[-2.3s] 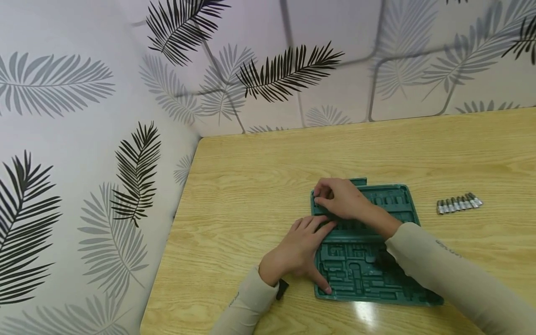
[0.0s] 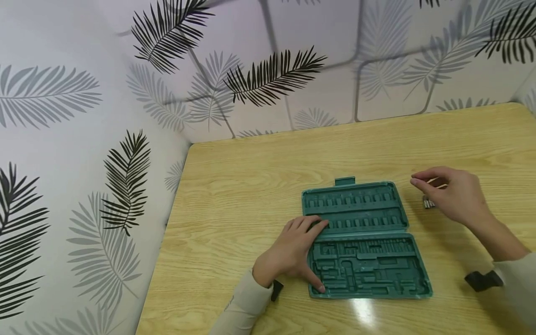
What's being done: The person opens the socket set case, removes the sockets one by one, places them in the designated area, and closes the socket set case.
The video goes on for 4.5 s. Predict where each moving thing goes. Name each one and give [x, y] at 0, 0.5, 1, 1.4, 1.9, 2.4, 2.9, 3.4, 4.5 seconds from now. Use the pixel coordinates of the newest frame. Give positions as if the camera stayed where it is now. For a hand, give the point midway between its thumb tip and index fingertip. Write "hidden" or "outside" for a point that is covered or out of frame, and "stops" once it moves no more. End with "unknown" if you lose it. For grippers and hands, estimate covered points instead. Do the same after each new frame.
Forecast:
right hand: [403, 179] [421, 178] [439, 179] [446, 182] [445, 185] [448, 186] [450, 178] [412, 176] [381, 185]

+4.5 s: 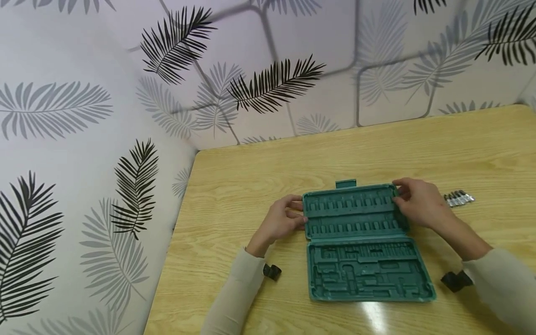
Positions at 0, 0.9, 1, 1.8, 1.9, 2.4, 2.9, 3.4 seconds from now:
green plastic socket set case: [363, 242] [363, 248] [363, 250] [369, 272] [369, 274] [365, 270] [359, 237] [355, 213]
left hand: [305, 205] [302, 217] [302, 219] [303, 259] [303, 266] [317, 275] [318, 238] [317, 215]
right hand: [384, 189] [401, 201] [401, 204] [408, 268] [408, 272] [385, 269] [379, 239] [374, 216]

